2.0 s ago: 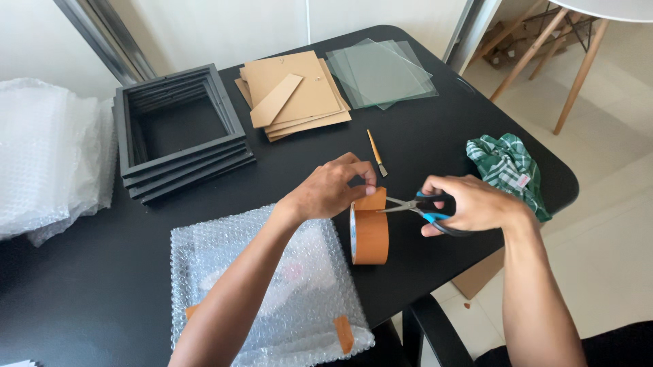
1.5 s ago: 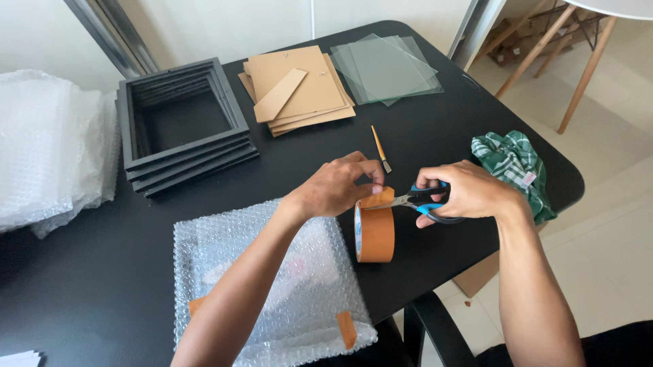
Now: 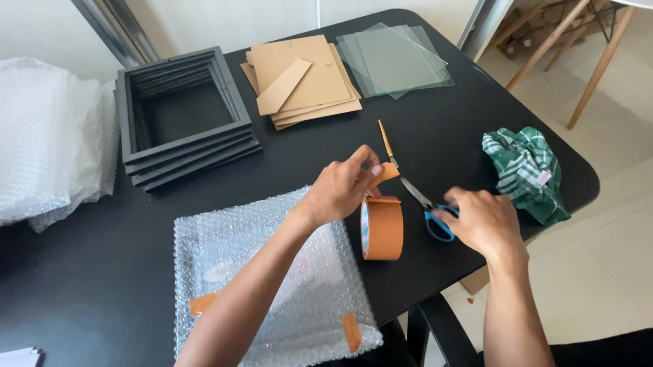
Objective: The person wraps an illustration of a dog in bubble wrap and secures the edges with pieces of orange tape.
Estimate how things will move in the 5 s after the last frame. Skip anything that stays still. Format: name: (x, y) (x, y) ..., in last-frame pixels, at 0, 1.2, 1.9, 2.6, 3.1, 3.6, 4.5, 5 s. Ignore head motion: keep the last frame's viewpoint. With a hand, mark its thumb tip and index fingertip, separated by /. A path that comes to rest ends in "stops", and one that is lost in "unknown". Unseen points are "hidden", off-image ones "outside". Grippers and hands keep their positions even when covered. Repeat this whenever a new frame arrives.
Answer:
orange tape roll: (382, 228) (382, 231) (383, 232) (382, 227) (389, 208) (383, 184) stops
piece of orange tape: (385, 172) (337, 188) (360, 201) (351, 210) (333, 194) (269, 189) (214, 272) (197, 258)
left hand: (377, 173)/(379, 171) (334, 176)/(353, 200) (356, 196)/(360, 198) (344, 200)/(352, 206) (328, 192)/(329, 186) (261, 192)/(237, 171) (211, 282)/(134, 207) (189, 273)/(114, 203)
right hand: (439, 219)/(450, 209) (394, 204)/(383, 195) (393, 196)/(375, 199) (391, 199)/(389, 172) (381, 223)/(403, 162) (321, 201)/(321, 167) (210, 250)/(208, 261) (202, 238)/(201, 230)

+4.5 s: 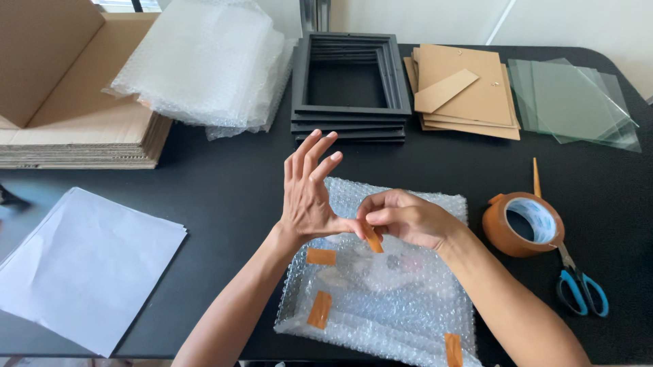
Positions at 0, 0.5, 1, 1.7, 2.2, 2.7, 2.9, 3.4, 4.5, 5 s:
piece of orange tape: (371, 236) (354, 218) (352, 212) (331, 152) (329, 155) (319, 171) (322, 200) (321, 213) (324, 216) (327, 212)
left hand: (369, 244)/(342, 153) (350, 228)/(320, 143) (344, 225)/(318, 146) (323, 197)/(318, 189) (331, 199)/(328, 188) (313, 216)/(319, 212) (315, 221)/(316, 219) (313, 228)/(315, 214) (318, 223)/(320, 208) (371, 235)/(388, 211)
right hand: (370, 216)/(359, 224) (359, 202)/(355, 194) (355, 205)/(346, 185) (340, 196)/(332, 140) (341, 198)/(338, 139) (333, 208)/(316, 170) (328, 196)/(325, 158) (321, 213)/(319, 177) (329, 208)/(330, 204) (492, 203)/(494, 186)

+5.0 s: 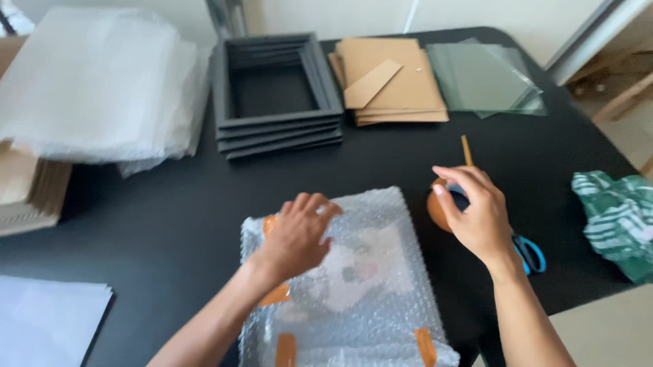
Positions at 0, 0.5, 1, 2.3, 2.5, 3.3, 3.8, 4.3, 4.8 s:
orange tape roll: (449, 203) (470, 200) (470, 197) (462, 222) (474, 223) (481, 234) (483, 236) (495, 238) (489, 238)
blue-handled scissors: (524, 249) (524, 249) (524, 249) (524, 249) (524, 249) (563, 233) (539, 219) (546, 213) (545, 214)
left hand: (322, 243)/(334, 215) (424, 193)/(427, 170) (461, 176)/(461, 170) (471, 156)/(462, 168) (483, 164)/(472, 172) (495, 180)/(480, 183) (492, 182)/(485, 183) (510, 188)/(497, 191) (508, 188)/(498, 195)
right hand: (429, 188)/(428, 171) (451, 231)/(464, 198) (462, 221)/(471, 216) (459, 255)/(458, 248) (469, 263)/(469, 249) (573, 250)/(566, 210) (543, 257)/(526, 205) (544, 247)/(530, 208) (542, 243)/(538, 211)

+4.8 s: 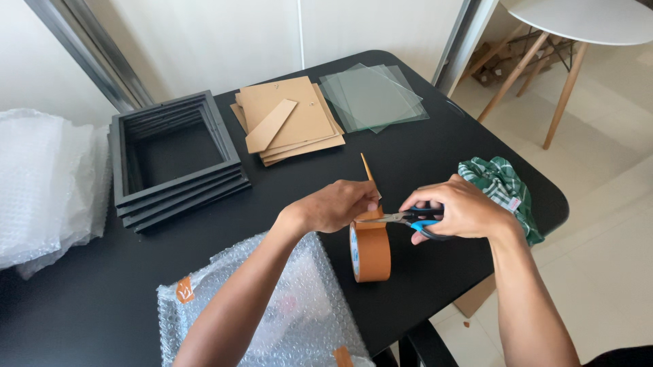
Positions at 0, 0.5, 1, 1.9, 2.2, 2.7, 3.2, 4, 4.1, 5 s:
orange tape roll: (370, 251) (374, 253) (374, 254) (374, 253) (375, 254) (374, 248) (375, 252) (376, 255) (375, 254) (354, 209)
blue-handled scissors: (410, 218) (412, 221) (412, 221) (429, 227) (454, 231) stops
piece of orange tape: hidden hidden hidden (379, 212) (379, 210) (357, 205) (369, 216) (371, 219) (370, 218) (280, 213)
left hand: (375, 203)/(372, 210) (375, 206)/(373, 211) (374, 204)/(372, 210) (376, 204)/(377, 206) (373, 204)/(376, 206) (351, 199)/(354, 202) (361, 210)/(362, 213) (364, 214)/(363, 215) (363, 215)/(363, 215) (272, 214)/(267, 213)
right hand: (415, 244)/(409, 215) (410, 255)/(407, 218) (414, 248)/(411, 216) (434, 240)/(432, 230) (381, 241)/(379, 221) (381, 222)/(381, 211) (385, 224)/(386, 213) (386, 222)/(383, 222) (380, 222)/(379, 221) (336, 227)/(330, 185)

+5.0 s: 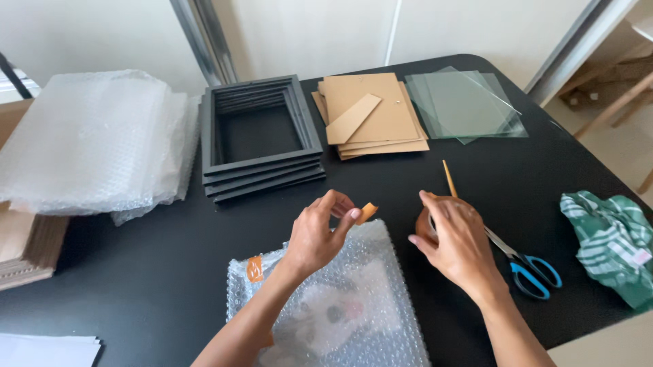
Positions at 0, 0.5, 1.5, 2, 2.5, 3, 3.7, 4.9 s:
piece of orange tape: (366, 212) (398, 185) (386, 198) (378, 208) (373, 229) (367, 250) (372, 258) (373, 262)
left hand: (358, 212)/(351, 209) (347, 202)/(336, 201) (360, 243)/(359, 233) (365, 250)/(365, 247) (347, 269)/(362, 256) (349, 275)/(361, 266) (349, 266)/(360, 242) (370, 257)/(365, 253)
right hand: (416, 238)/(417, 192) (389, 193)/(391, 186) (388, 196)/(372, 193) (378, 202)/(371, 233) (377, 245)/(368, 220) (371, 249)/(361, 242) (370, 261)/(363, 251) (376, 288)/(376, 271)

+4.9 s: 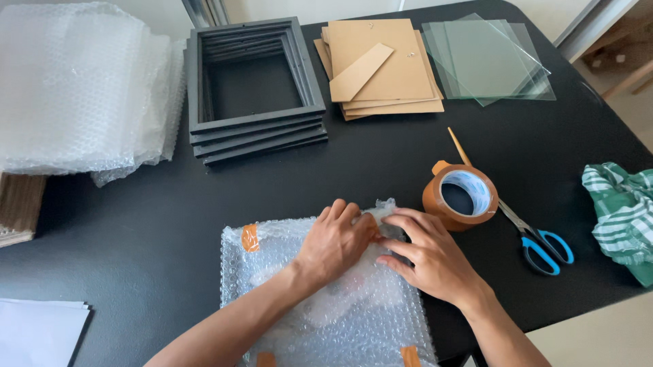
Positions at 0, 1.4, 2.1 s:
bubble-wrapped dog illustration: (324, 296) (316, 261) (313, 240)
piece of orange tape: (374, 230) (356, 180) (356, 180)
left hand: (374, 228)/(369, 224) (218, 254)/(211, 234) (224, 220)/(217, 232)
right hand: (379, 262)/(380, 244) (371, 229)/(384, 190) (370, 203)/(387, 167)

